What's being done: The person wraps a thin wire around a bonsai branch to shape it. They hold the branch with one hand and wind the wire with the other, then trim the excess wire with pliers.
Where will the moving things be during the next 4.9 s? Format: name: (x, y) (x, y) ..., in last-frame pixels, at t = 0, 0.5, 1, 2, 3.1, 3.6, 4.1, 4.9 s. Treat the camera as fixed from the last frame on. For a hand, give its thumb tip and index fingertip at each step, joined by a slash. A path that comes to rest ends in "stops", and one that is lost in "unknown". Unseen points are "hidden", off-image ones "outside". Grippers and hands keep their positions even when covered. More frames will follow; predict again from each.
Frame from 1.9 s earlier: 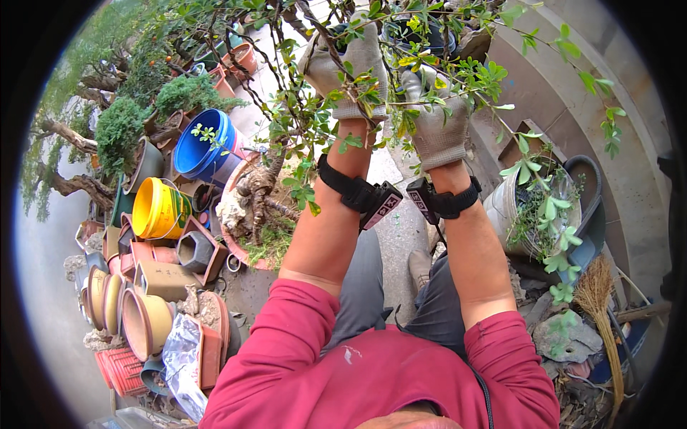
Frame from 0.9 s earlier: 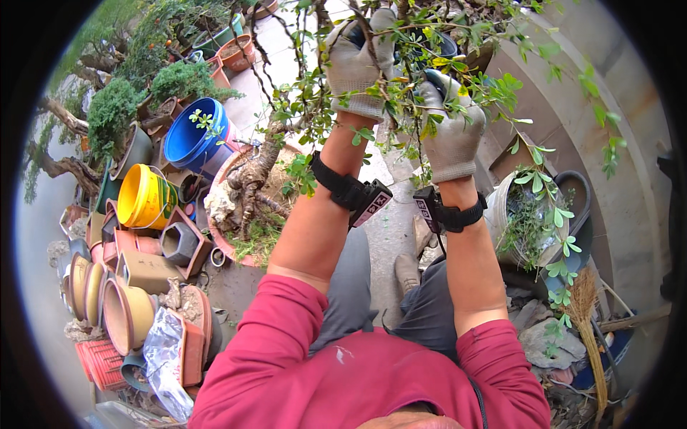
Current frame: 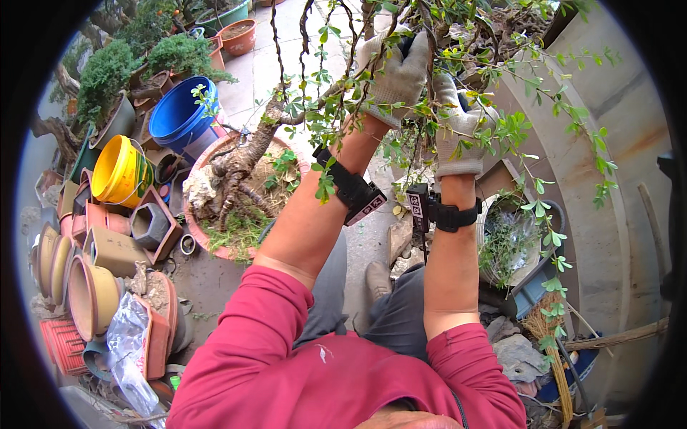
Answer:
thin dark bonsai wire: (427, 113) (431, 127) (430, 128) (424, 119) (429, 165) (427, 198) (431, 194) (414, 146)
long leafy bonsai branch: (505, 137) (512, 143) (512, 146) (512, 143) (510, 150) (503, 152) (519, 148) (502, 150)
left hand: (399, 66)/(399, 51) (402, 63)/(401, 48) (405, 57)/(404, 43) (405, 61)/(403, 45) (421, 69)/(419, 64) (419, 74)/(422, 61) (415, 75)/(424, 57) (408, 84)/(414, 68)
right hand: (431, 144)/(443, 119) (438, 127)/(456, 112) (443, 109)/(454, 104) (432, 142)/(439, 121) (433, 132)/(425, 116) (464, 122)/(449, 117) (491, 128)/(465, 114) (423, 125)/(427, 99)

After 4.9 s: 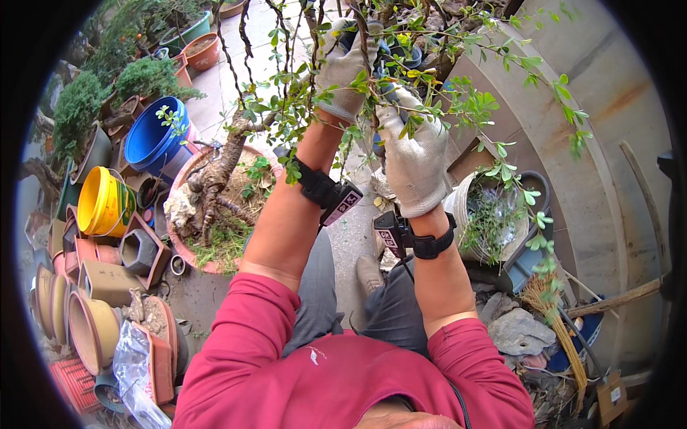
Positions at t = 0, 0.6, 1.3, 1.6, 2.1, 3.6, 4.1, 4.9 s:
thin dark bonsai wire: (376, 134) (373, 128) (448, 106) (460, 156) (523, 134) (445, 143) (437, 97) (395, 100)
left hand: (367, 75)/(373, 57) (372, 63)/(375, 43) (363, 42)/(356, 19) (356, 37)/(348, 16) (356, 36)/(348, 18) (365, 41)/(368, 32) (371, 46)/(374, 33) (362, 51)/(366, 32)
right hand: (381, 111)/(383, 85) (386, 132)/(372, 115) (460, 118)/(446, 123) (461, 202)/(451, 188) (544, 177)/(549, 176) (421, 174)/(430, 170) (444, 107)/(448, 98) (390, 121)/(385, 102)

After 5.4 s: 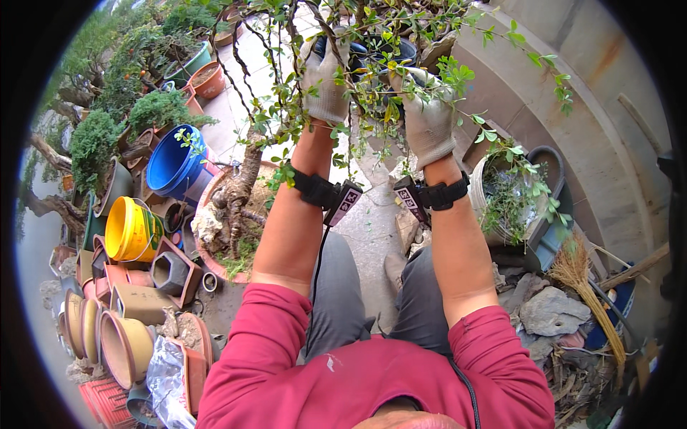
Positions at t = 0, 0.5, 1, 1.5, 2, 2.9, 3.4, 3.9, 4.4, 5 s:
thin dark bonsai wire: (384, 73) (385, 72) (385, 71) (380, 64) (370, 63) (374, 88) (385, 95) (393, 102) (393, 110) (383, 110)
long leafy bonsai branch: (462, 113) (464, 112) (456, 110) (456, 102) (468, 106) (455, 125) (459, 122) (462, 123) (461, 124) (449, 122)
left hand: (341, 57)/(340, 38) (347, 66)/(341, 46) (354, 67)/(352, 52) (365, 74)/(358, 65) (346, 81)/(348, 66) (352, 69)/(342, 53) (366, 97)/(351, 83) (358, 61)/(374, 64) (364, 55)/(378, 58) (369, 56)/(370, 57)
right hand: (401, 88)/(389, 72) (392, 81)/(400, 75) (395, 82)/(402, 74) (399, 67)/(401, 55) (378, 68)/(378, 65) (387, 97)/(381, 81) (396, 111)/(387, 102) (406, 107)/(399, 120) (402, 112)/(397, 126) (388, 118)/(390, 101)

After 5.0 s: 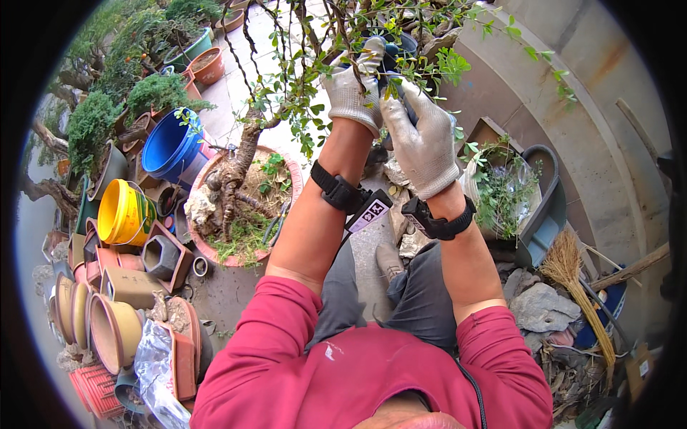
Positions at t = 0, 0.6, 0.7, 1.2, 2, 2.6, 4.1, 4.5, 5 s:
thin dark bonsai wire: (383, 94) (382, 97) (384, 95) (398, 167) (388, 93) (388, 93) (402, 166) (425, 116) (473, 120)
long leafy bonsai branch: (447, 112) (450, 116) (448, 115) (426, 76) (427, 84) (428, 81) (427, 76) (426, 90) (436, 145)
left hand: (372, 43)/(373, 46) (370, 54)/(373, 47) (378, 64)/(380, 53) (365, 47)/(381, 46) (365, 37)/(380, 38) (350, 46)/(364, 44) (370, 38)/(385, 42) (374, 49)/(379, 56) (370, 48)/(375, 41)
right hand: (387, 102)/(391, 86) (388, 98)/(383, 111) (397, 93)/(399, 116) (442, 82)/(452, 114) (400, 88)/(399, 105) (396, 94)/(390, 107) (446, 76)/(460, 108) (458, 138)/(427, 128) (490, 158)/(483, 154)

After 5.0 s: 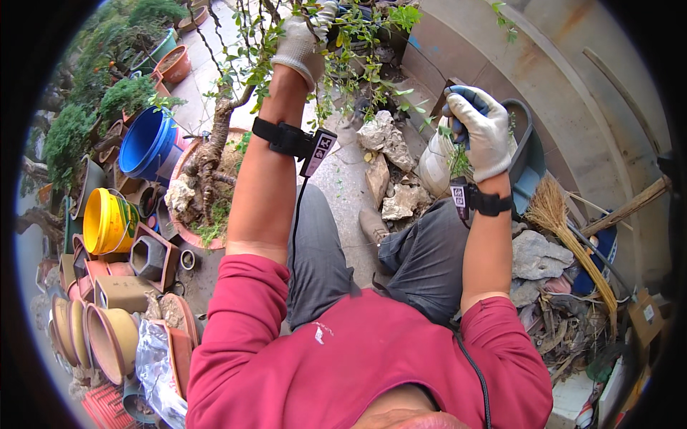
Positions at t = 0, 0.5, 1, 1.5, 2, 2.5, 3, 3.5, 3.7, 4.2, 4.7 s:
thin dark bonsai wire: (434, 66) (411, 50) (371, 29) (363, 38) (350, 57) (357, 55) (363, 47) (388, 117) (390, 120) (425, 65) (419, 66)
long leafy bonsai branch: (403, 99) (373, 105) (395, 79) (406, 72) (415, 65) (418, 70) (403, 42) (393, 36) (394, 37) (397, 92) (398, 106)
left hand: (329, 17)/(333, 10) (333, 28)/(334, 9) (329, 23)/(336, 25) (322, 49)/(331, 40) (354, 19)/(334, 23) (359, 19)/(346, 25) (351, 22)/(347, 27) (347, 25)/(351, 19) (361, 26)/(363, 20) (362, 32)/(361, 24) (358, 22)/(359, 23)
right hand: (455, 100)/(449, 98) (408, 74)/(413, 61) (377, 28)/(387, 39) (366, 37)/(367, 54) (352, 65)/(341, 67) (350, 69)/(348, 57) (381, 51)/(373, 65) (420, 38)/(435, 59) (425, 43)/(411, 50) (447, 112)/(431, 108) (429, 89)/(424, 94)

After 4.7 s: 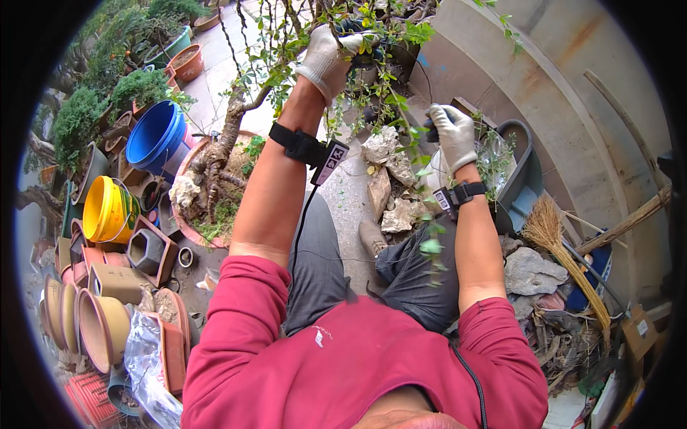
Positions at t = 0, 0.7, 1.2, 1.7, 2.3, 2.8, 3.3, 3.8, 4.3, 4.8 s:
thin dark bonsai wire: (427, 84) (394, 59) (376, 65) (374, 74) (370, 85) (412, 142) (379, 168) (372, 185) (372, 188) (382, 177)
long leafy bonsai branch: (406, 120) (425, 106) (428, 105) (417, 111) (427, 92) (403, 61) (400, 75) (397, 98) (396, 114) (400, 124)
left hand: (374, 38)/(375, 39) (359, 38)/(364, 32) (367, 40)/(367, 35) (371, 47)/(377, 37) (390, 47)/(382, 41) (381, 49)/(376, 43) (376, 56)/(388, 46) (368, 56)/(383, 55) stops
right hand: (435, 106)/(430, 110) (401, 57)/(400, 64) (383, 67)/(370, 82) (391, 69)/(378, 88) (379, 85)/(367, 92) (428, 61)/(429, 82) (437, 64)/(441, 84) (434, 74)/(408, 67) (435, 70)/(408, 64) (437, 66)/(406, 59)

